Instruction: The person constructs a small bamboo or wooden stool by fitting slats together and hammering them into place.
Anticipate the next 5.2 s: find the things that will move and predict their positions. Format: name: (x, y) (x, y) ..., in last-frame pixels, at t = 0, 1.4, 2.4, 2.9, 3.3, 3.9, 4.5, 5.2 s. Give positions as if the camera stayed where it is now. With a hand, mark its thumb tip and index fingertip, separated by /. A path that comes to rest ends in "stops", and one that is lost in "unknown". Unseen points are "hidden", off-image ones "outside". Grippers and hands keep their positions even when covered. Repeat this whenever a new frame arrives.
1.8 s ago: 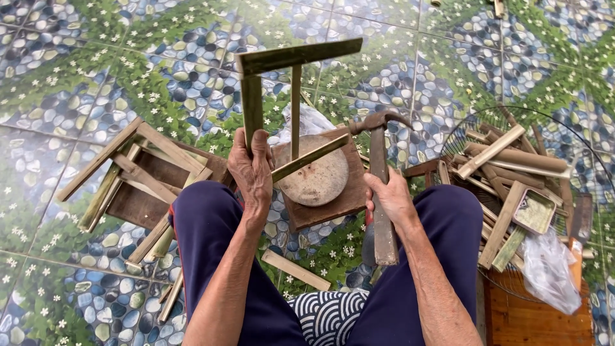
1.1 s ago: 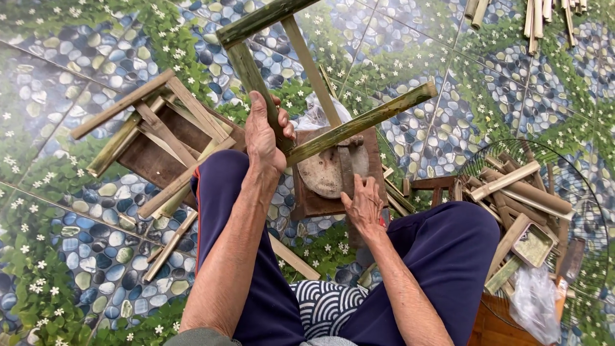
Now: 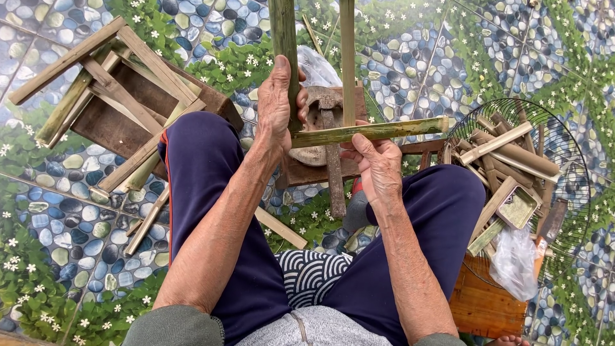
bamboo slat frame with crossbar: (344, 65) (343, 88) (350, 80) (341, 49) (360, 64) (363, 79) (370, 61) (327, 92)
left hand: (281, 61)/(301, 80) (289, 70)/(304, 78) (297, 71)/(311, 81) (322, 81)/(320, 76) (368, 114)/(361, 97) (376, 132)/(364, 107) (380, 135)/(370, 104) (334, 83)/(294, 20)
right hand: (357, 137)/(356, 128) (389, 128)/(379, 129) (390, 124)/(385, 101) (376, 128)/(374, 123) (339, 141)/(358, 114) (350, 134)/(363, 109) (356, 141)/(365, 120) (360, 146)/(360, 126)

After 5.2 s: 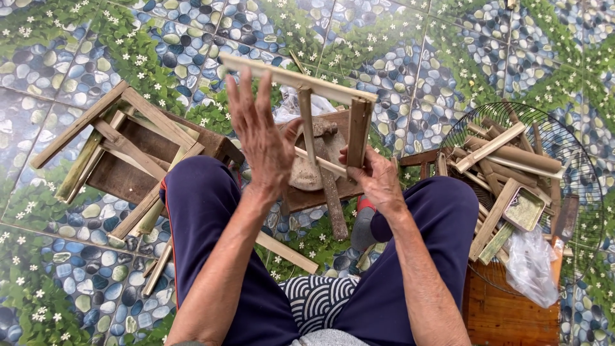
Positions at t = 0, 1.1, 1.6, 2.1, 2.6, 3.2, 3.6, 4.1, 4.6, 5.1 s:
bamboo slat frame with crossbar: (309, 123) (292, 127) (295, 137) (296, 142) (299, 145) (312, 142) stops
claw hammer: (328, 176) (336, 173) (372, 162) (360, 166) (360, 164) (376, 150) (382, 140) (378, 132) (368, 134) (371, 129)
left hand: (309, 118)/(266, 70) (283, 116)/(274, 108) (298, 127)/(286, 109) (293, 127)/(293, 119) (292, 151)/(295, 115) (324, 132)/(310, 104) (319, 119)/(313, 89) (320, 122)/(319, 89) (314, 122)/(312, 88) (317, 121)/(313, 88)
right hand: (347, 169)/(345, 150) (333, 180)/(342, 151) (366, 171)/(379, 152) (364, 169)/(367, 165) (349, 164)/(350, 164) (348, 156)/(352, 144) (348, 150)/(354, 139) (351, 147)/(356, 130) (341, 150)/(351, 126) (348, 146)/(358, 121)

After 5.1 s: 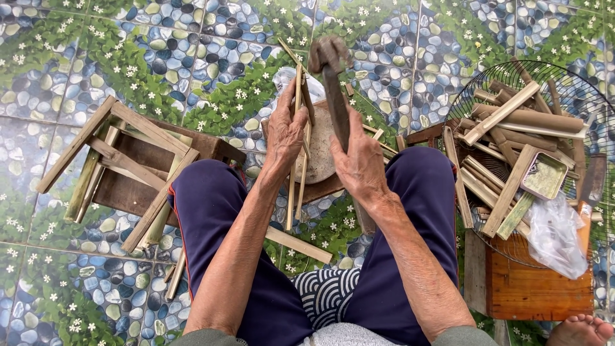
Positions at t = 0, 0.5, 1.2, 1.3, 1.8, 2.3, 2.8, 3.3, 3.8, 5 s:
bamboo slat frame with crossbar: (300, 140) (298, 141) (298, 142) (299, 141) (302, 141) (307, 141) (310, 144) (315, 144) (316, 144) (301, 147)
claw hammer: (341, 120) (344, 117) (337, 120) (345, 115) (342, 117) (347, 125) (351, 121) (356, 117) (358, 117) (345, 135)
left hand: (303, 112)/(294, 78) (299, 112)/(290, 78) (298, 110)/(288, 79) (300, 110)/(289, 79) (300, 108)/(291, 75) (307, 114)/(295, 83) (310, 113)/(303, 82) (315, 112)/(310, 82) (316, 110)/(311, 82) (304, 110)/(295, 85)
right hand: (336, 135)/(344, 108) (339, 133)/(346, 107) (335, 133)/(339, 110) (340, 131)/(348, 105) (338, 134)/(341, 111) (341, 137)/(346, 119) (340, 136)/(350, 114) (348, 132)/(357, 104) (350, 134)/(359, 106) (333, 131)/(342, 110)

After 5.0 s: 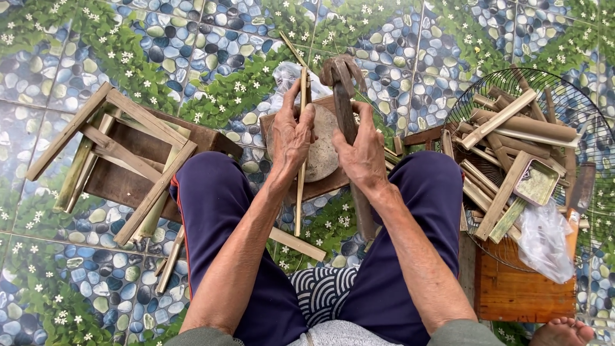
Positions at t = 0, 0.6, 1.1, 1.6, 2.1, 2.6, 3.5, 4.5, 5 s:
claw hammer: (350, 133) (353, 132) (354, 131) (361, 111) (361, 110) (350, 119) (345, 132) (358, 123) (381, 133)
left hand: (309, 105)/(301, 79) (313, 107)/(305, 80) (315, 107)/(305, 80) (313, 104)/(303, 78) (311, 100)/(300, 76) (309, 103)/(300, 76) (308, 106)/(301, 81) (308, 105)/(299, 81) (294, 105)/(296, 75)
right hand: (338, 128)/(348, 107) (336, 104)/(342, 98) (340, 102)/(345, 92) (347, 88)/(359, 68) (343, 87)/(364, 61) (338, 97)/(346, 79) (323, 105)/(330, 88) (346, 95)/(350, 87) (367, 97)/(368, 93)

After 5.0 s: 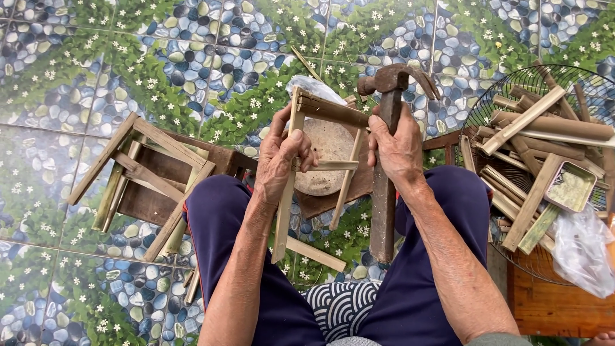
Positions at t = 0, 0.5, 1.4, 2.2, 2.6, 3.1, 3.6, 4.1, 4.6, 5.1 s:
bamboo slat frame with crossbar: (322, 163) (321, 163) (311, 166) (310, 170) (311, 171) (306, 168) (308, 168) stops
claw hammer: (387, 152) (380, 149) (365, 159) (361, 168) (361, 156) (350, 164) (351, 160) (357, 160) (354, 157) (355, 152)
left hand: (298, 132)/(299, 102) (293, 135)/(301, 102) (304, 130)/(304, 103) (320, 129)/(313, 109) (319, 129)/(312, 108) (308, 124)/(301, 105) (309, 128)/(303, 109) (311, 127)/(305, 108) (317, 131)/(311, 110) (315, 129)/(310, 109)
right hand: (371, 117)/(372, 113) (365, 122)/(364, 116) (346, 130)/(348, 127) (343, 135)/(347, 134) (344, 126)/(347, 120) (334, 135)/(338, 124) (334, 128)/(336, 121) (342, 133)/(343, 129) (337, 131)/(337, 126) (334, 126)/(347, 112)

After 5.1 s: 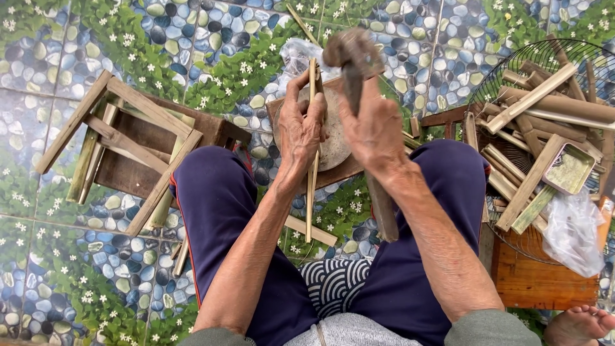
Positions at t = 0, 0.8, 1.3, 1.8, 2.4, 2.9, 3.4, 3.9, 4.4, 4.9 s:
bamboo slat frame with crossbar: (313, 140) (317, 143) (275, 126) (279, 115) (294, 111) (313, 84) (325, 77) (331, 75) (334, 75) (319, 95)
claw hammer: (363, 123) (360, 136) (372, 143) (343, 152) stops
left hand: (319, 94)/(314, 71) (321, 95)/(315, 72) (225, 77)/(220, 57) (187, 81)/(190, 55) (209, 76)/(215, 66) (251, 89)/(253, 79) (267, 91)/(266, 78) (272, 90)/(271, 74) (259, 75)/(264, 67) (231, 62)/(239, 59)
right hand: (340, 92)/(356, 76) (340, 111)/(348, 96) (352, 109)/(364, 107) (324, 137)/(329, 110) (356, 118)/(347, 106) (381, 88)/(369, 81) (392, 84)/(380, 75) (397, 82)/(386, 67) (404, 77)/(393, 55) (384, 93)/(375, 72)

